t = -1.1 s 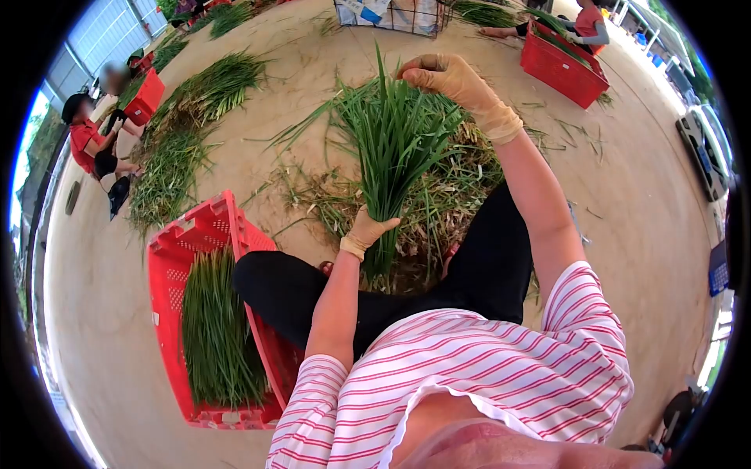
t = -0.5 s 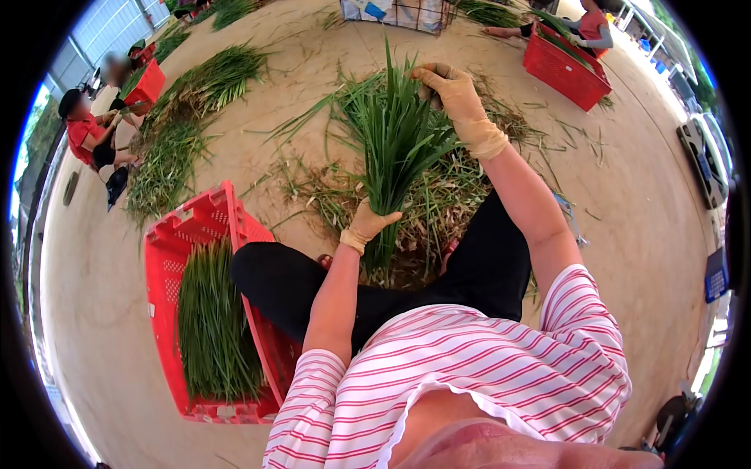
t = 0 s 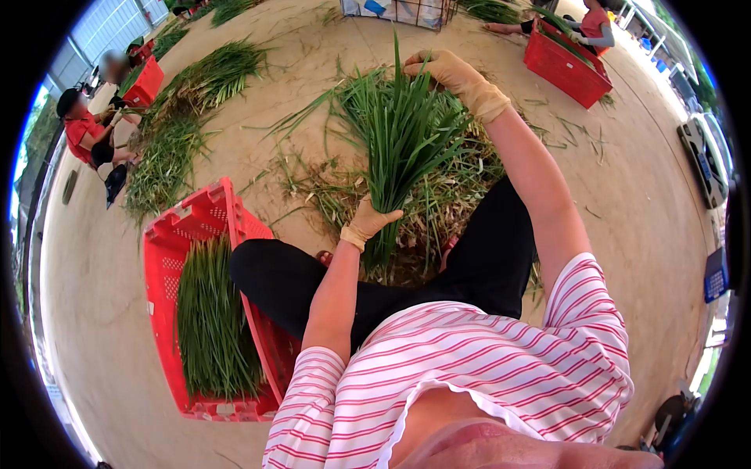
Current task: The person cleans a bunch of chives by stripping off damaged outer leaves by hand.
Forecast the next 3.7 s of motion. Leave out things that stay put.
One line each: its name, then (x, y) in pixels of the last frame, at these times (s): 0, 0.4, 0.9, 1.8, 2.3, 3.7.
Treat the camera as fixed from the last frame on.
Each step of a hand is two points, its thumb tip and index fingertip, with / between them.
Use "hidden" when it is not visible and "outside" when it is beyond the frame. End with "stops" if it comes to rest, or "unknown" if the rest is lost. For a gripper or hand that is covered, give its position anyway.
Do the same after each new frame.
right hand: (404, 69)/(401, 74) (417, 85)/(406, 75) (473, 65)/(471, 63) (398, 102)/(390, 97) (397, 107)/(393, 100) (414, 96)/(407, 92)

